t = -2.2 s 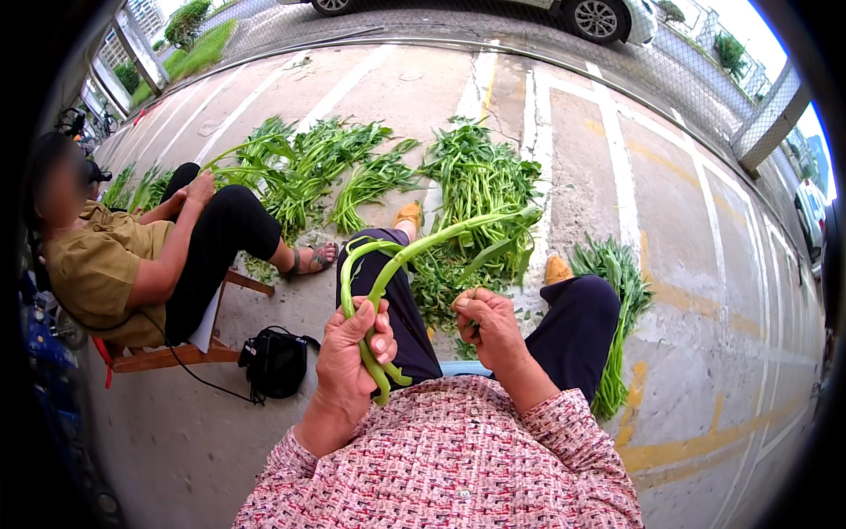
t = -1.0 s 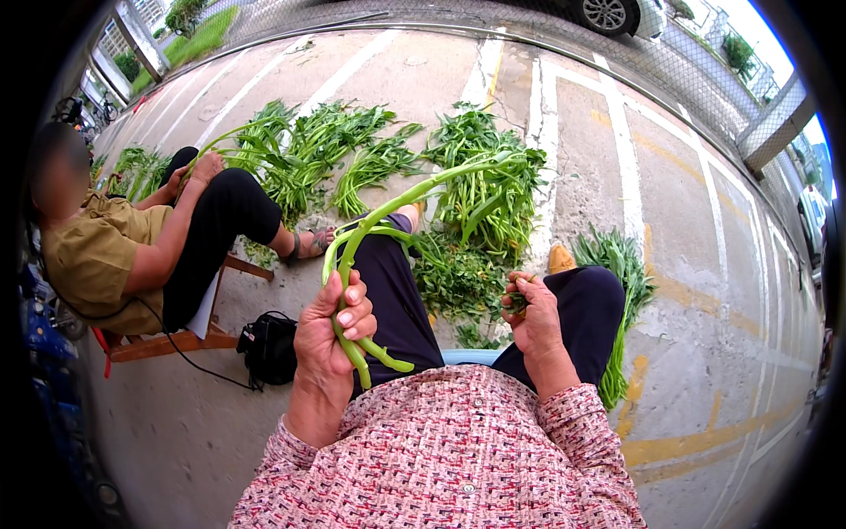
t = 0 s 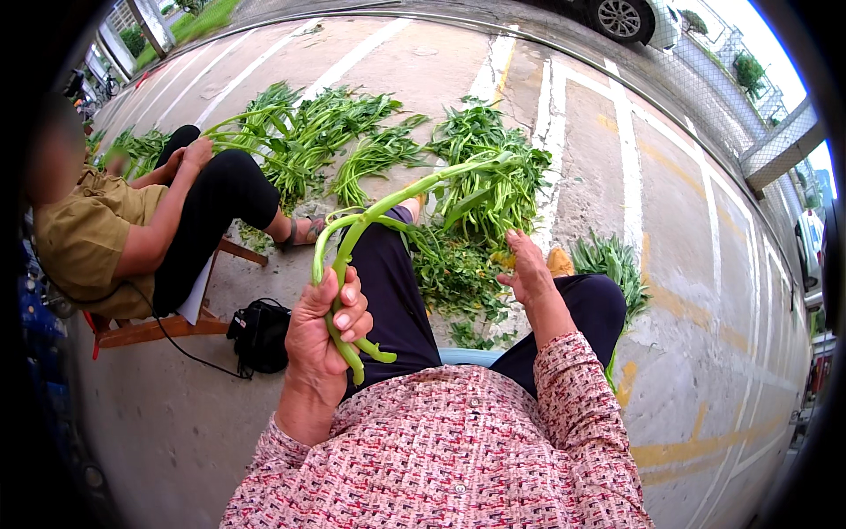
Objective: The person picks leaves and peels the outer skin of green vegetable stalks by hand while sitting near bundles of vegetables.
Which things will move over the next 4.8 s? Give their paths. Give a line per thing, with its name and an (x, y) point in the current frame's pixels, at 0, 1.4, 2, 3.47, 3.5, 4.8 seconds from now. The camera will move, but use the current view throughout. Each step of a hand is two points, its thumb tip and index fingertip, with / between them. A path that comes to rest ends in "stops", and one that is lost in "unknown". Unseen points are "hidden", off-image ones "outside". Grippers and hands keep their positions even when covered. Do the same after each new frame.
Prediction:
pair of green water spinach stalks: (354, 233) (358, 233) (386, 302) (358, 324) (357, 324) (402, 275)
left hand: (323, 271)/(351, 273) (322, 277)/(349, 283) (358, 340)/(367, 322) (350, 347)/(351, 330) (352, 348)/(353, 331) (388, 335)/(380, 312)
right hand: (511, 233)/(516, 232) (486, 273)/(486, 254) (491, 260)/(512, 218) (490, 311)/(496, 287) (484, 316)/(490, 282) (451, 301)/(457, 278)

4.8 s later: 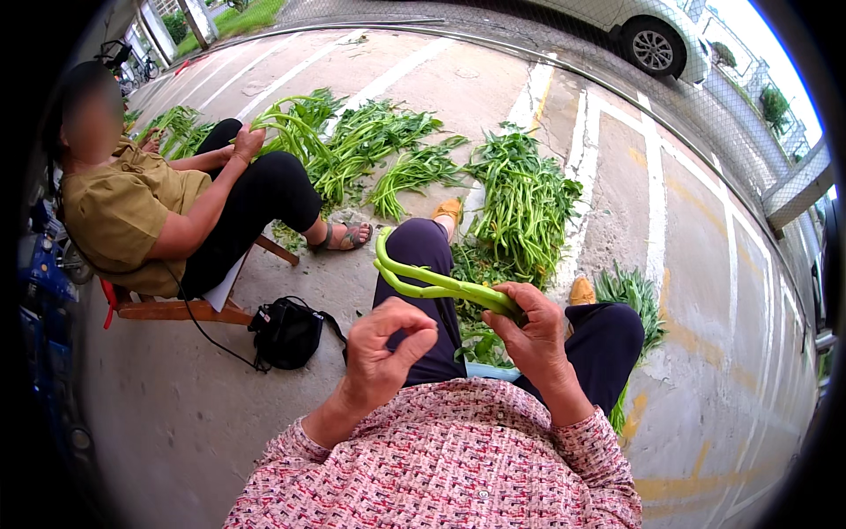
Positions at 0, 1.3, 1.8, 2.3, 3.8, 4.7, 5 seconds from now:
pair of green water spinach stalks: (447, 286) (476, 300) (488, 283) (518, 280) (498, 308) (485, 309) (490, 309)
left hand: (431, 339)/(426, 317) (463, 309)/(472, 296) (433, 246)/(430, 253) (506, 310)/(505, 281) (506, 343)/(509, 330) (500, 343)/(499, 332) (502, 347)/(502, 335)
right hand: (489, 315)/(497, 294) (500, 323)/(506, 307) (527, 316)/(536, 303) (554, 315)/(563, 308) (509, 317)/(516, 321) (542, 290)/(545, 263) (527, 280)/(526, 268)

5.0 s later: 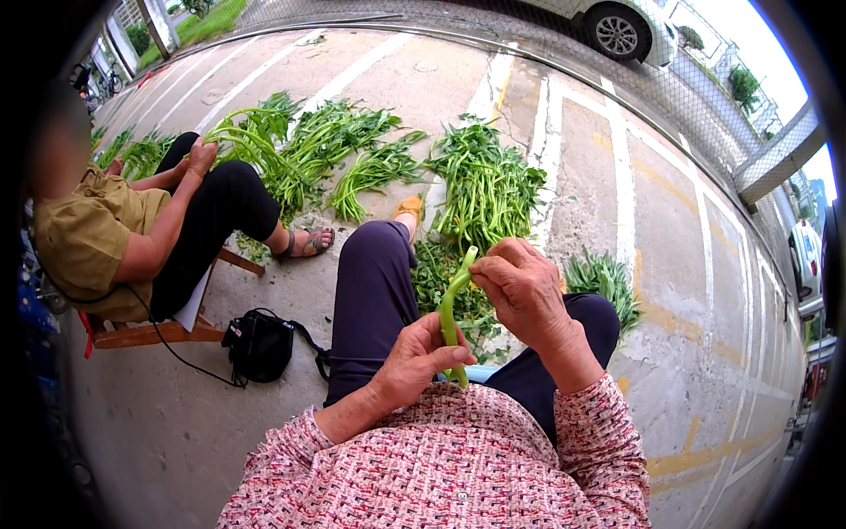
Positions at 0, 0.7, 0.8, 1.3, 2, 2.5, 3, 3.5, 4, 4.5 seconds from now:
pair of green water spinach stalks: (448, 312) (446, 316) (446, 317) (387, 294) (361, 300) (371, 299) (372, 294) (376, 299) (392, 305) (402, 313)
left hand: (464, 350)/(464, 337) (460, 350)/(461, 339) (460, 350)/(461, 339) (390, 298)/(403, 287) (355, 299)/(378, 282) (371, 299)/(390, 281) (381, 311)/(397, 288) (388, 321)/(404, 292) (399, 327)/(414, 290) (409, 332)/(423, 300)
right hand: (485, 279)/(482, 268) (512, 247)/(500, 259) (501, 254)/(490, 259) (524, 258)/(520, 273) (432, 344)/(421, 335) (433, 333)/(437, 333) (437, 336)/(444, 336) (445, 328)/(449, 332) (427, 321)/(427, 319) (428, 324)/(426, 326)

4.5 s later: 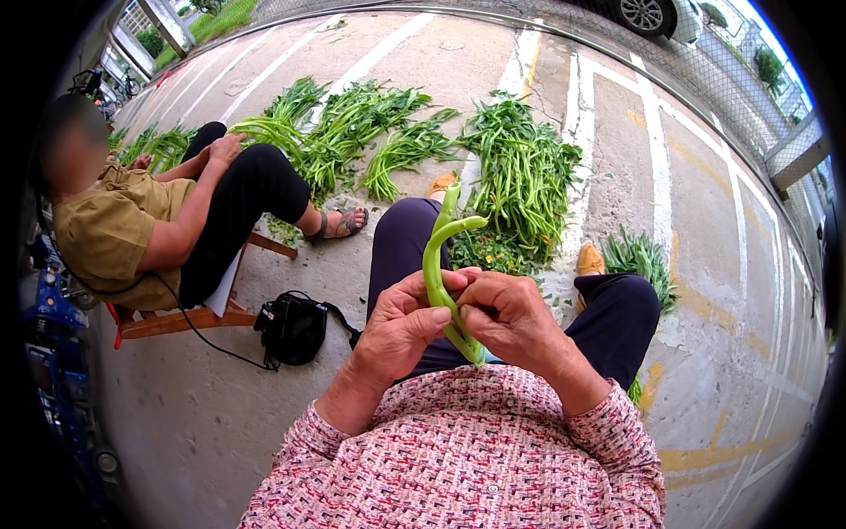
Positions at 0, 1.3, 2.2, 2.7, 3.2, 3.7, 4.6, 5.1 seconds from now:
pair of green water spinach stalks: (440, 291) (398, 257) (406, 271) (402, 261) (402, 245) (407, 244) (399, 269) (401, 278)
left hand: (448, 311)/(463, 278) (353, 232)/(369, 221) (373, 235)/(375, 225) (359, 223)/(352, 224) (385, 211)/(366, 219) (370, 202)/(357, 213) (352, 225)/(346, 228) (355, 229)/(353, 227)
right hand: (467, 303)/(465, 306) (464, 302)/(462, 293) (524, 318)/(518, 325) (536, 304)/(527, 305) (552, 286)/(543, 284) (531, 311)/(523, 311) (565, 301)/(556, 288) (575, 282)/(574, 288)

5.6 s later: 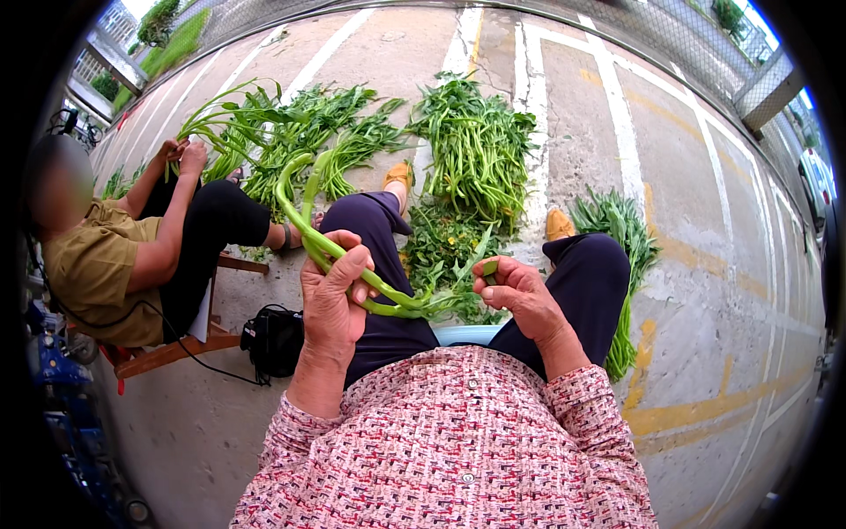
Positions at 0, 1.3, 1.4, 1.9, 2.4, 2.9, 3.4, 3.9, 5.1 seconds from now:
pair of green water spinach stalks: (352, 271) (388, 256) (385, 256) (400, 260) (405, 261) (401, 258) (390, 256) (354, 240) (329, 273)
left hand: (360, 252)/(354, 241) (434, 292)/(431, 286) (429, 288)/(430, 280) (442, 296)/(442, 284) (442, 300)/(433, 287) (439, 292)/(432, 290) (439, 289)/(430, 285) (391, 244)/(404, 238) (247, 249)/(267, 239)
right hand: (487, 290)/(478, 271) (459, 288)/(451, 298) (462, 294)/(444, 293) (471, 279)/(441, 287) (469, 299)/(436, 283) (451, 296)/(437, 280) (472, 275)/(466, 276) (476, 257)/(469, 260) (487, 280)/(480, 293)

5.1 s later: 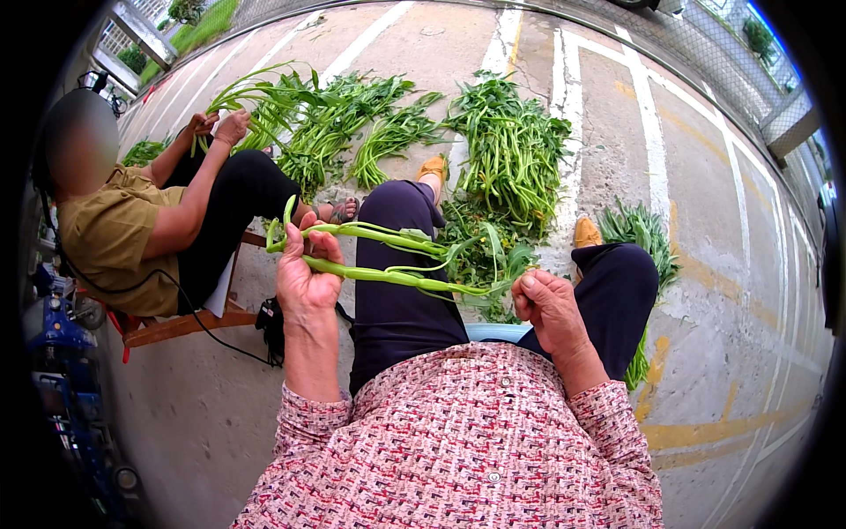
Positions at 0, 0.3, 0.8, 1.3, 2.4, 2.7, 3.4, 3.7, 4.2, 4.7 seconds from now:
pair of green water spinach stalks: (368, 257) (366, 259) (368, 270) (374, 275) stops
left hand: (284, 223)/(305, 216) (286, 225)/(310, 216) (277, 233)/(304, 222) (275, 233)/(301, 222) (301, 227)/(322, 225) unknown
right hand: (528, 278)/(519, 290) (514, 287)/(501, 289) (524, 285)/(513, 277) (507, 247)/(493, 245) (502, 258)/(493, 256) (480, 282)/(472, 268) (488, 306)/(479, 312) (497, 300)/(486, 300) (506, 281)/(496, 275) (479, 289)/(474, 283)

